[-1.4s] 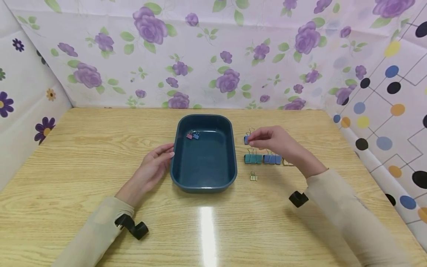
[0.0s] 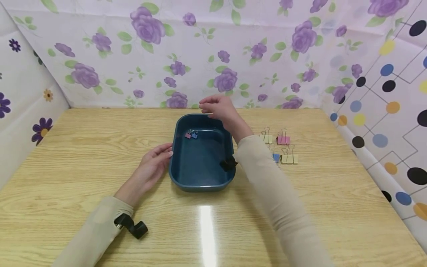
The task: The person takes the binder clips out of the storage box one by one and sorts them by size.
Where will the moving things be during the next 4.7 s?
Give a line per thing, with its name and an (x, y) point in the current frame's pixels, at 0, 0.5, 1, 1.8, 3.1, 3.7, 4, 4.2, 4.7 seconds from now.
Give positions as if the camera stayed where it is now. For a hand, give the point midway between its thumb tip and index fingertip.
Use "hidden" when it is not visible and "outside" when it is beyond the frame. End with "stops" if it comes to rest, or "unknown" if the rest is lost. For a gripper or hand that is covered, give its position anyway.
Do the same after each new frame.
small blue binder clip: (194, 136) (194, 136) (194, 136) (194, 136) (194, 130) (197, 124) (201, 124) (206, 126) (228, 136)
right hand: (198, 105) (195, 116) (193, 122) (193, 129) (190, 124) (192, 118) (197, 118) (202, 120) (223, 129)

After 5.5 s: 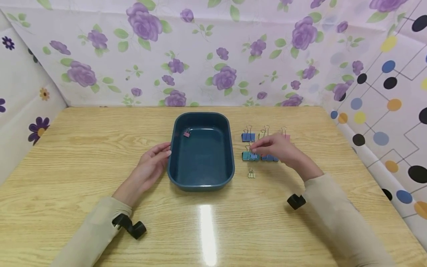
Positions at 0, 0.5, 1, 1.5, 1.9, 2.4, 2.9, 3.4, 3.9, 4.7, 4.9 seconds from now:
small blue binder clip: (254, 156) (267, 169) (272, 175) stops
right hand: (248, 150) (260, 162) (267, 168) (266, 166) (268, 155) (260, 145) (246, 125) (224, 101) (204, 94) (189, 115) (188, 119)

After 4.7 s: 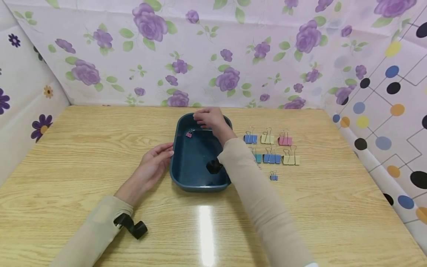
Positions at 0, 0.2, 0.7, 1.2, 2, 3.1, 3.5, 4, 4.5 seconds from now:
small pink binder clip: (189, 134) (189, 134) (189, 134) (189, 135) (189, 132) (204, 118) (216, 127) (238, 141) (261, 156)
right hand: (192, 115) (191, 120) (188, 127) (187, 131) (186, 127) (199, 113) (211, 121) (232, 134) (256, 149)

